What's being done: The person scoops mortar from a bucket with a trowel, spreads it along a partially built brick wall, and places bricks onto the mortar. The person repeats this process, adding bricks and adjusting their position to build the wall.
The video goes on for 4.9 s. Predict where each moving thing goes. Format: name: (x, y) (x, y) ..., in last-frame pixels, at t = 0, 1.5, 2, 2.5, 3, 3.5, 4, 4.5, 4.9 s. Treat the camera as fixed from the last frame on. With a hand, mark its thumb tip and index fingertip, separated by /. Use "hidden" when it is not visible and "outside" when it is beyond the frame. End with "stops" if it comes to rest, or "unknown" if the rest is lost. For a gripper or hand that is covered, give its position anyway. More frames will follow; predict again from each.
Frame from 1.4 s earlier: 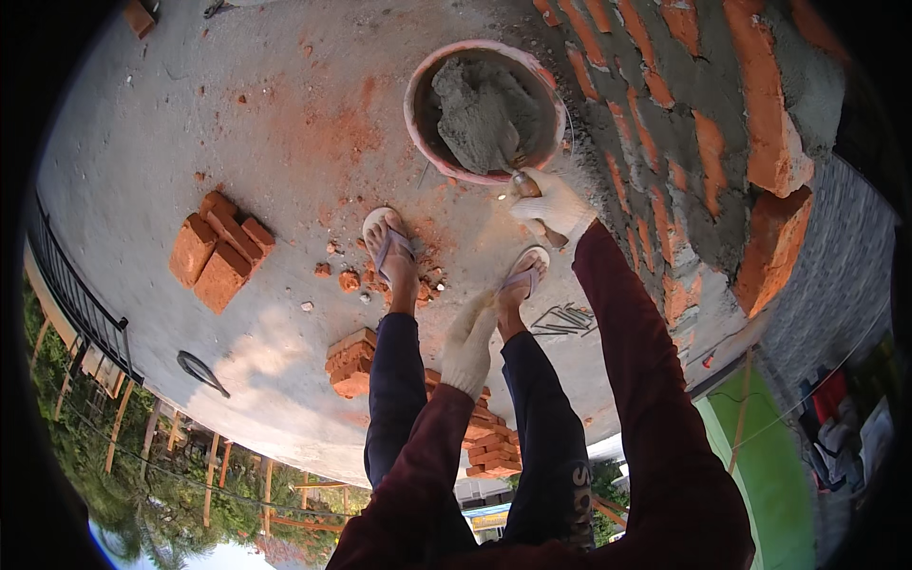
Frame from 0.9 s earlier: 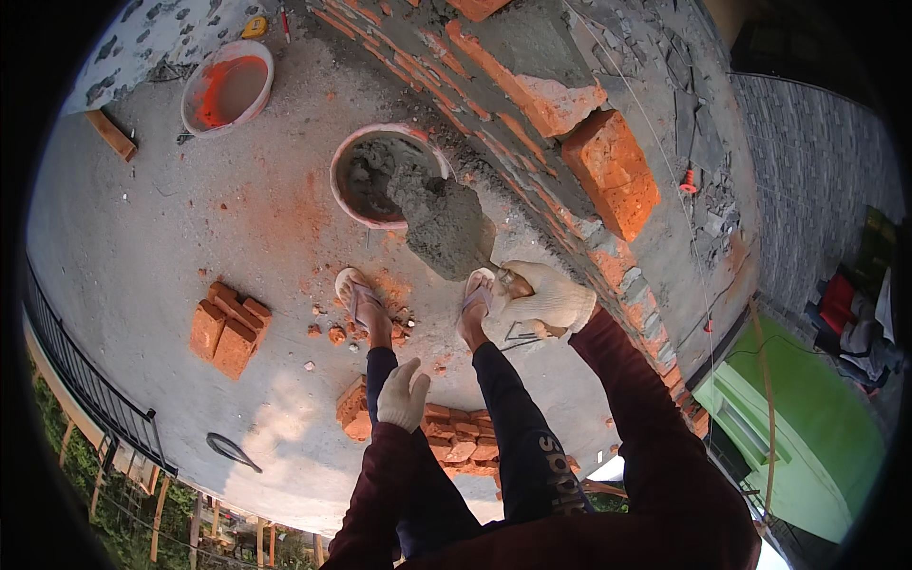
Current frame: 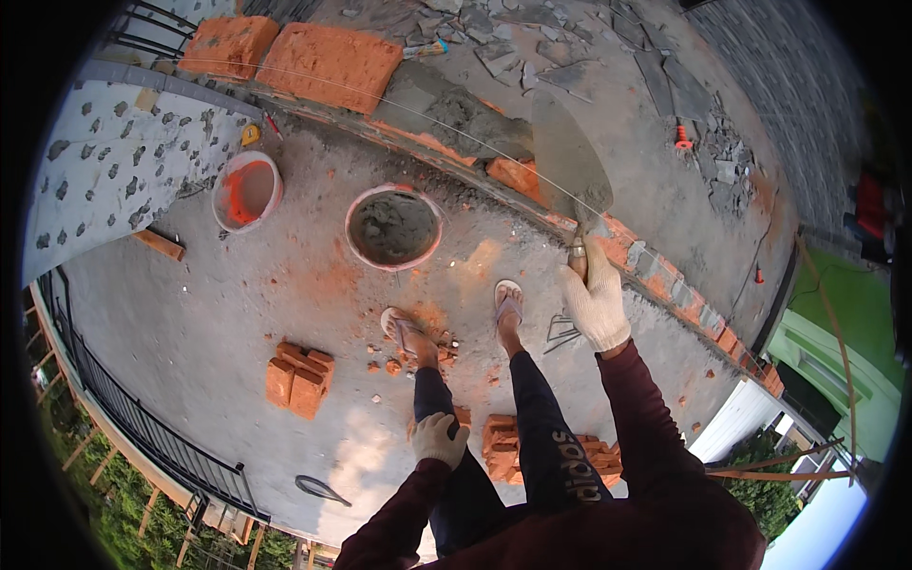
steel trowel with wooden handle: (573, 168) (421, 206) (415, 226) (427, 239) (428, 247) (504, 246) (567, 157) (550, 222) (450, 159)
pink bucket of mortar: (393, 227) (393, 227) (391, 221) (420, 226) (407, 228) (402, 238) stops
left hand: (465, 430)/(453, 420) (496, 344)/(495, 334) (349, 238)/(341, 238) (404, 244)/(410, 247) (361, 261)/(383, 260) (433, 370)/(430, 363) (472, 430)/(459, 418) (461, 426)/(450, 421) (445, 431)/(436, 422)
right hand: (560, 266)/(567, 243) (443, 208)/(448, 202) (437, 250)/(441, 241) (435, 274)/(439, 264) (458, 285)/(456, 272) (541, 317)/(540, 297) (591, 236)/(598, 213) (530, 287)/(522, 291) (439, 215)/(445, 207)

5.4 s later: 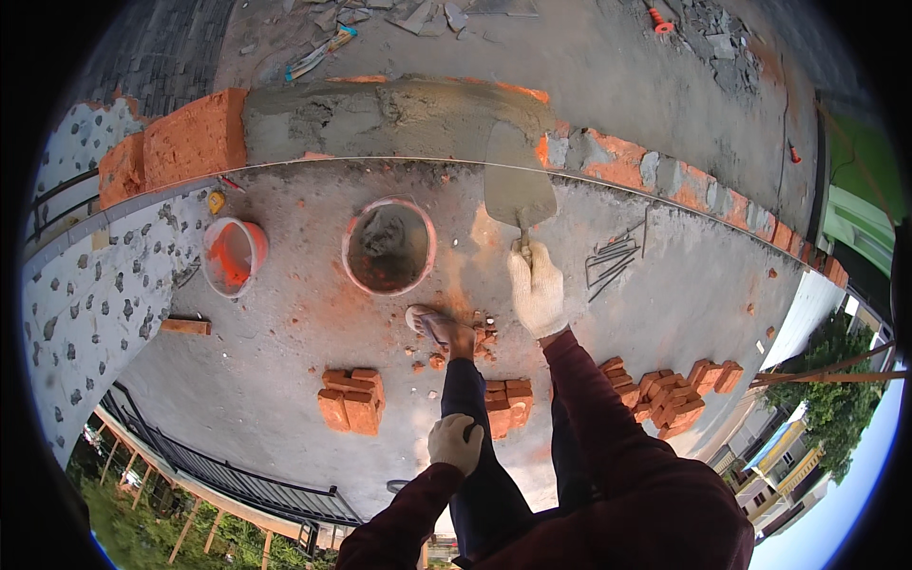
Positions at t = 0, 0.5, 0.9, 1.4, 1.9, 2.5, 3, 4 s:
steel trowel with wooden handle: (519, 185) (471, 209) (487, 198) (348, 180) (364, 170) (310, 60) (485, 93) (578, 150)
left hand: (479, 429)/(472, 422) (485, 425)/(478, 418) (483, 422)/(477, 416) (459, 419)/(456, 415) (454, 414)/(453, 410) (430, 471)/(430, 465) (459, 445)/(464, 435) (439, 474)/(438, 463)
right hand: (511, 259)/(519, 247) (485, 289)/(488, 275) (517, 264)/(485, 278) (381, 221)/(357, 250) (376, 229)/(400, 230) (457, 147)/(441, 80) (550, 174)/(551, 114) (648, 190)/(644, 164)

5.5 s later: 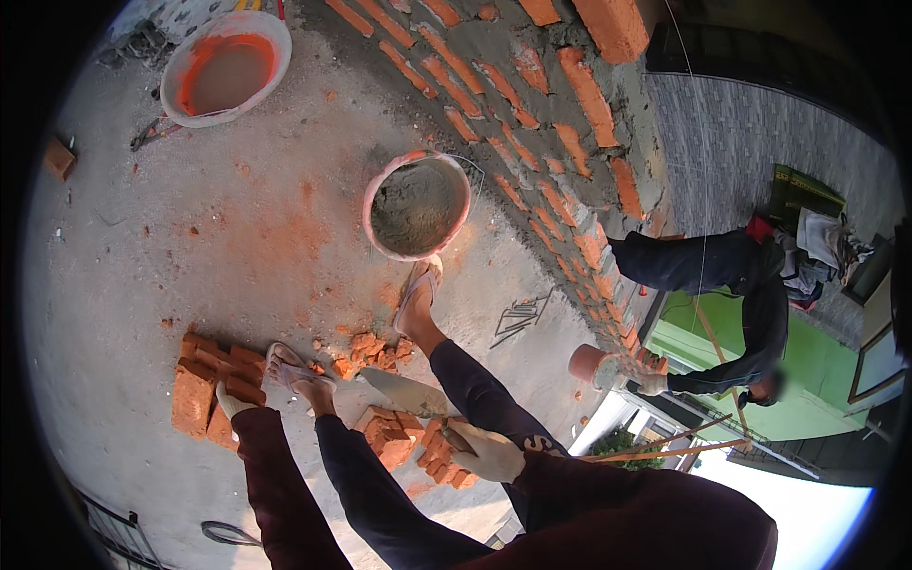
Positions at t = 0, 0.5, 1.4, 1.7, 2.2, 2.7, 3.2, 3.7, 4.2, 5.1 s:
steel trowel with wooden handle: (413, 398) (425, 378) (562, 387) (508, 453) (424, 417) (595, 354) (710, 157) (672, 128) (655, 123) (672, 125)
whole red brick: (232, 413) (249, 452) (683, 113) (647, 135) (634, 125) (628, 132) (617, 118) (610, 118) (625, 132) (623, 125)
left hand: (216, 378)/(228, 364) (240, 461)/(248, 440) (669, 80)/(689, 94) (620, 94)/(656, 119) (597, 96)/(647, 117) (587, 100)/(634, 122) (610, 78)/(606, 71) (602, 79)/(592, 69) (591, 92)/(615, 80) (594, 92)/(620, 85)
right hand: (457, 452)/(449, 423) (478, 448)/(466, 421) (547, 437)/(544, 426) (482, 503)/(469, 492) (378, 490)/(385, 472) (560, 421)/(573, 411) (699, 184)/(698, 191) (658, 146)/(653, 160) (644, 137)/(635, 152) (659, 135)/(655, 149)

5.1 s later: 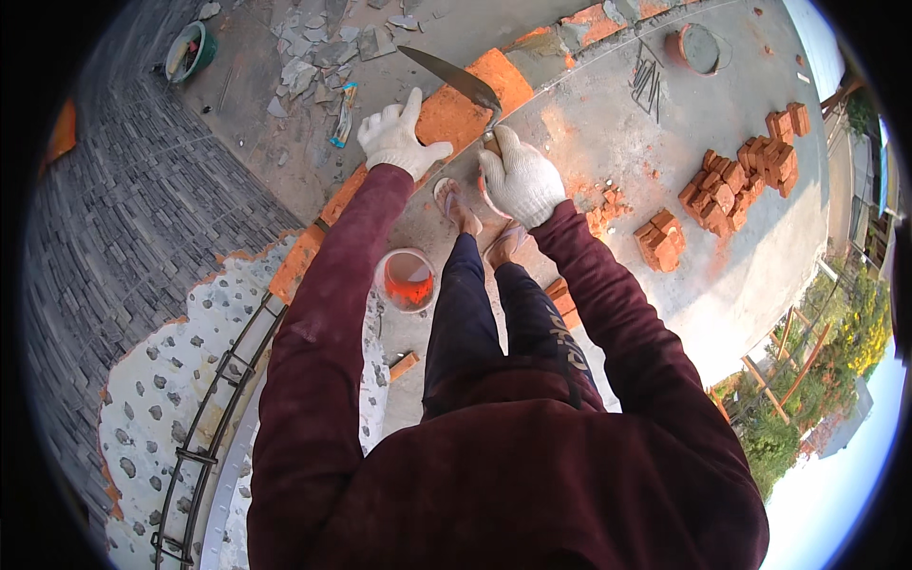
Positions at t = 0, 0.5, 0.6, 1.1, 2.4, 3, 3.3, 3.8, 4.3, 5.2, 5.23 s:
steel trowel with wooden handle: (466, 85) (552, 31) (655, 32) (543, 12) (465, 6) (599, 118) (514, 150) (547, 62) (698, 57) (425, 126) (417, 130)
whole red brick: (470, 108) (464, 102) (463, 106) (463, 106) (463, 106) (463, 106) (486, 91) (480, 86) (477, 92) stops
left hand: (445, 145)/(424, 89) (420, 128)/(402, 96) (409, 127)/(393, 108) (472, 129)/(489, 135) (476, 106)/(501, 113) (393, 266)/(392, 252) (459, 103)/(450, 90) (465, 108)/(457, 104) (498, 108)/(473, 98) (552, 127)/(536, 107) (555, 125)/(532, 101)
right hand: (485, 162)/(497, 141) (519, 139)/(528, 114) (534, 125)/(534, 102) (461, 100)/(440, 83) (446, 93)/(434, 98) (636, 133)/(629, 116) (569, 161)/(572, 147) (595, 92)/(595, 83) (750, 88)/(740, 72) (455, 158)/(463, 152) (448, 173)/(456, 167)

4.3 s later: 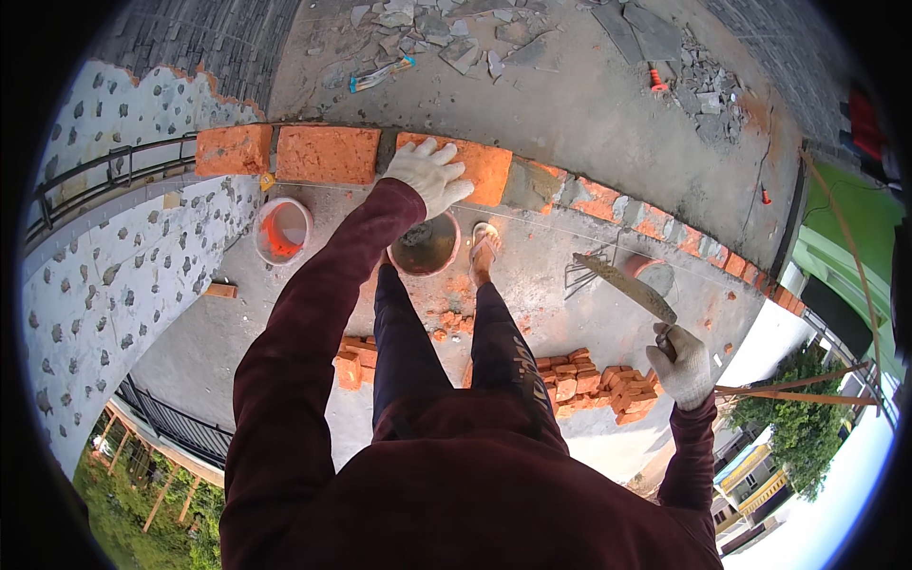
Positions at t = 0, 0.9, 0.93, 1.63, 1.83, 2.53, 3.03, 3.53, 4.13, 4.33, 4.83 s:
steel trowel with wooden handle: (634, 292) (406, 152) (398, 149) (290, 150) (258, 154) (464, 220) (610, 321) (571, 360) (442, 237) (431, 232) (431, 258)
left hand: (462, 193)/(456, 168) (482, 240)/(488, 216) (485, 241)/(490, 210) (405, 294)/(407, 264) (382, 329)/(379, 314) (378, 328)/(376, 313) (387, 356)/(381, 347) (421, 393)/(416, 377) (472, 401)/(454, 390) (481, 401)/(464, 390) (469, 401)/(453, 390)
right hand: (650, 342)/(655, 326) (398, 194)/(407, 196) (382, 198)/(392, 200) (306, 181)/(312, 178) (262, 187)/(264, 174) (461, 244)/(471, 236) (589, 359)/(597, 355) (562, 394)/(570, 386) (460, 252)/(463, 249) (446, 256)/(449, 253) (457, 291)/(458, 285)

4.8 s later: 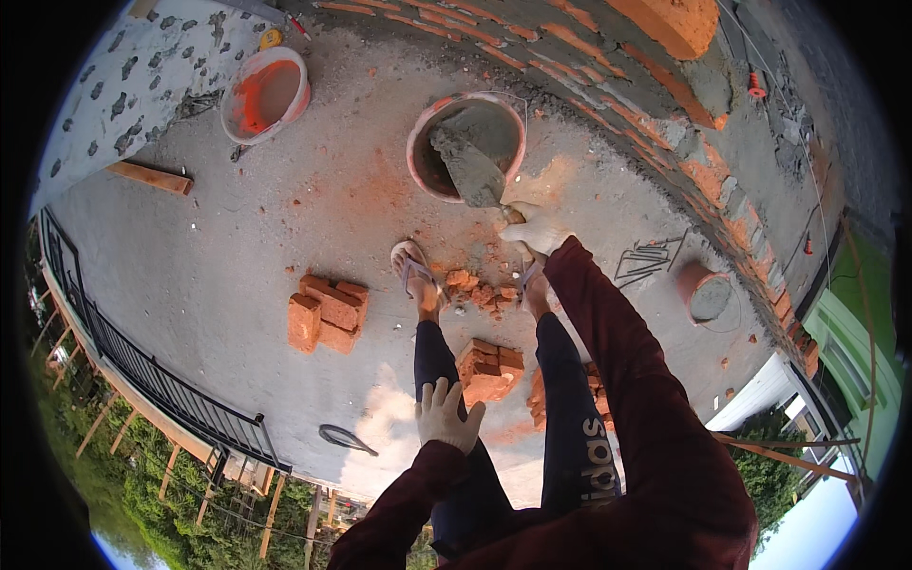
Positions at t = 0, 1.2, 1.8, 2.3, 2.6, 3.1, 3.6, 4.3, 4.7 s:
steel trowel with wooden handle: (475, 174) (677, 140) (616, 235) (565, 272) (539, 343) (571, 349) (613, 353) (612, 375) (631, 354)
broken red brick piece: hidden hidden hidden (598, 414) (598, 414) (598, 414) (598, 414) (602, 425) (616, 404)
left hand: (479, 409)/(456, 387) (481, 398)/(463, 379) (510, 402)/(495, 384) (579, 453)/(573, 452) (648, 399)/(650, 388) (658, 384)/(647, 391) (625, 380)/(598, 400) (621, 428)/(580, 431) (638, 405)/(600, 412)
right hand: (501, 234)/(504, 226) (653, 210)/(645, 198) (619, 294)/(623, 289) (605, 317)/(614, 311) (590, 373)/(596, 364) (626, 365)/(628, 355) (665, 373)/(666, 367) (646, 405)/(651, 396) (672, 380)/(678, 369)

